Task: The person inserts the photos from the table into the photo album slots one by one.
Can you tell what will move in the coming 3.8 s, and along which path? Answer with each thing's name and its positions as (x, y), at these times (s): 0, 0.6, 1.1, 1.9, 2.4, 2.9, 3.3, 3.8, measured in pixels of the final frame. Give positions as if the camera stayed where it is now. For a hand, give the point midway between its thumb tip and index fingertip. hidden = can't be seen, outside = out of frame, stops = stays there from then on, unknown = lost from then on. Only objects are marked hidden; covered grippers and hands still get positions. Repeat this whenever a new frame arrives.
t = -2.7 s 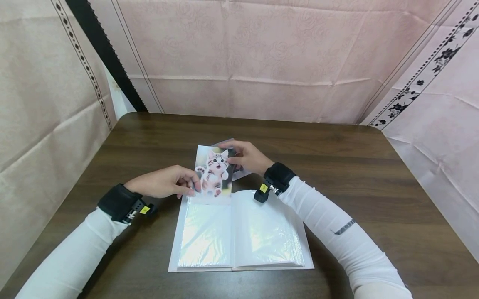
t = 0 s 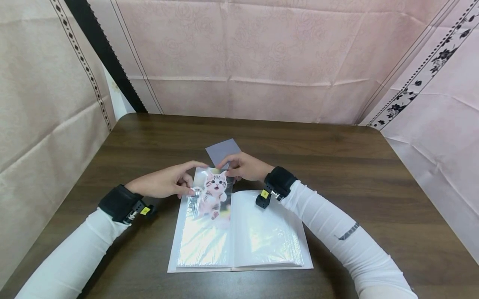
white kitten photo: (211, 198) (211, 201) (210, 206) (210, 213) (209, 216) (208, 219) (208, 222) (207, 224)
left hand: (199, 180) (199, 182) (199, 185) (199, 189) (198, 190) (198, 192) stops
right hand: (220, 171) (220, 175) (219, 180) (217, 186) (217, 186) (218, 185) (218, 186) (225, 186)

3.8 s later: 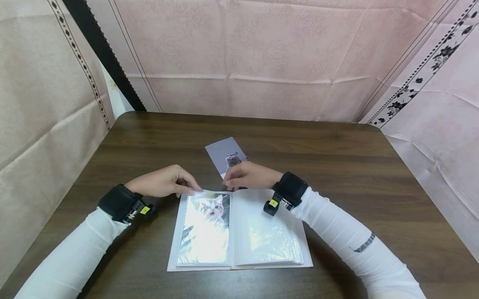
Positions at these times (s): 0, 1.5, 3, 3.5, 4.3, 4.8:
left hand: (196, 193) (195, 195) (211, 150) (212, 152) (212, 144) (211, 145)
right hand: (224, 185) (256, 193) (258, 193) (259, 194) (260, 193) (260, 190)

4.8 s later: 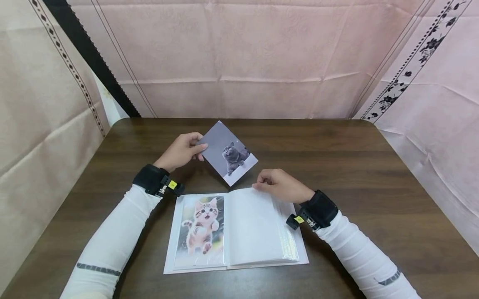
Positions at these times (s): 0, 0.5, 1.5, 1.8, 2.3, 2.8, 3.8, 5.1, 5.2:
gray cat photo: (227, 154) (233, 154) (235, 159) (234, 161) (234, 163) (236, 166) (236, 168) (238, 172) (239, 173)
left hand: (205, 146) (209, 150) (213, 155) (212, 156) (214, 157) (216, 158) (218, 153) (223, 152) (224, 153)
right hand: (253, 189) (255, 186) (257, 181) (257, 176) (256, 176) stops

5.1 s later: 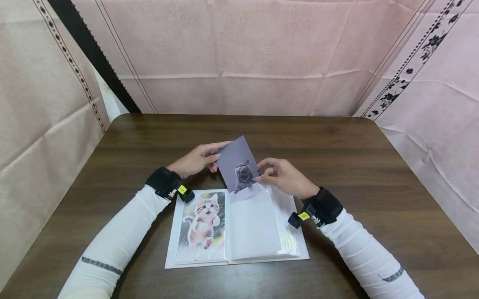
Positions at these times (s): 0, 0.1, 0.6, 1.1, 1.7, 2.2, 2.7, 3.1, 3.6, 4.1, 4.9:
gray cat photo: (239, 169) (240, 169) (242, 171) (243, 171) (243, 171) (245, 175) (245, 178) (246, 180) (247, 182) (247, 187) (248, 194)
left hand: (224, 149) (225, 149) (227, 152) (226, 151) (229, 153) (230, 156) (232, 157) (232, 158) (232, 159) (233, 163) (234, 168)
right hand: (255, 175) (256, 175) (257, 174) (257, 172) (258, 170) (257, 170) (257, 165) (257, 165) (257, 164) (257, 165) (256, 169)

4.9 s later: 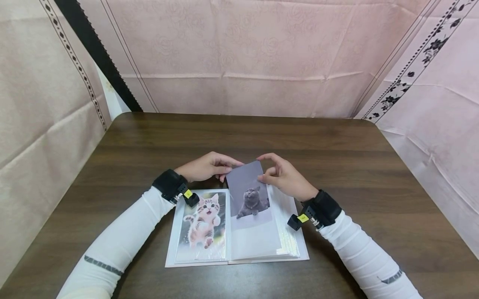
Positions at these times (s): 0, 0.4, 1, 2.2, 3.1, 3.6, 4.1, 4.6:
gray cat photo: (249, 194) (249, 198) (250, 200) (251, 206) (252, 212) (253, 216) stops
left hand: (235, 168) (235, 172) (233, 173) (234, 174) (235, 176) (234, 176) (219, 180) (203, 185)
right hand: (258, 169) (258, 171) (257, 171) (255, 174) (257, 177) (257, 179) stops

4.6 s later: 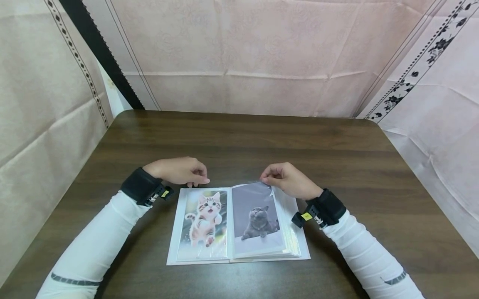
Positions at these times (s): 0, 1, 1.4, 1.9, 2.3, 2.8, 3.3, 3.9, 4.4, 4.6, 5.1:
white photo album: (237, 223) (237, 223) (237, 223) (236, 222) (240, 221) (247, 220) (256, 220) (261, 219) (263, 218) stops
left hand: (205, 183) (199, 184) (200, 184) (202, 179) (208, 171) (213, 164) (224, 170) (234, 179) (239, 183) (241, 183) (244, 187)
right hand: (260, 182) (253, 196) (253, 196) (254, 196) (254, 196) (254, 195) (253, 194) (254, 187) (260, 171) (258, 171) (262, 178)

